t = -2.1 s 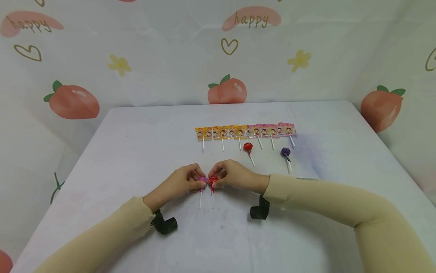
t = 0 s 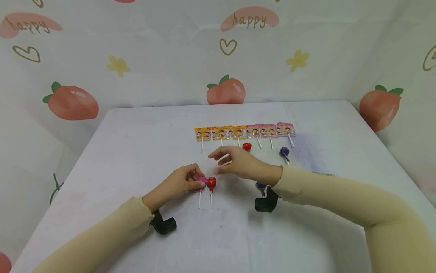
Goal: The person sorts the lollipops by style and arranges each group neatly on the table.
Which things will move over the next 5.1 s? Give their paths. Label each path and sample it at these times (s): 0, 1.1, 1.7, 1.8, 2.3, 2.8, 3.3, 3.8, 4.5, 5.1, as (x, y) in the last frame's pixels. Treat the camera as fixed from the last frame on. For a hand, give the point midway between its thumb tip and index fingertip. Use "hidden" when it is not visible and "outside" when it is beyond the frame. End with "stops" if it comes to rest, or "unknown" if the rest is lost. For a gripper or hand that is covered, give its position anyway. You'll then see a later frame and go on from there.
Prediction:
red round lollipop: (247, 147) (247, 147) (247, 147) (247, 149) (248, 148) (244, 134) (234, 145) (224, 174) (222, 183) (221, 183)
right hand: (210, 165) (244, 134) (241, 143) (242, 145) (242, 146) (240, 132) (229, 145) (219, 173) (217, 184) (216, 184)

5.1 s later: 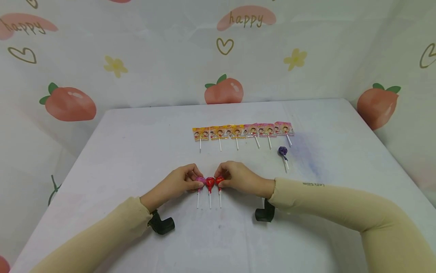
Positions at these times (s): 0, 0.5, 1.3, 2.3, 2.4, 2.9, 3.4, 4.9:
purple round lollipop: (260, 186) (260, 186) (260, 186) (260, 186) (260, 186) (260, 186) (260, 185) (231, 176)
right hand: (215, 184) (214, 184) (213, 184) (249, 145) (250, 150) (255, 176) (256, 185) (227, 177)

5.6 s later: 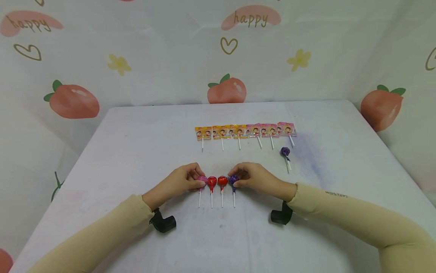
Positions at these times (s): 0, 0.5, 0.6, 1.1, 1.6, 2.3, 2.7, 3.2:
right hand: (230, 183) (229, 183) (229, 183) (229, 183) (229, 183) (260, 144) (287, 126) (284, 144)

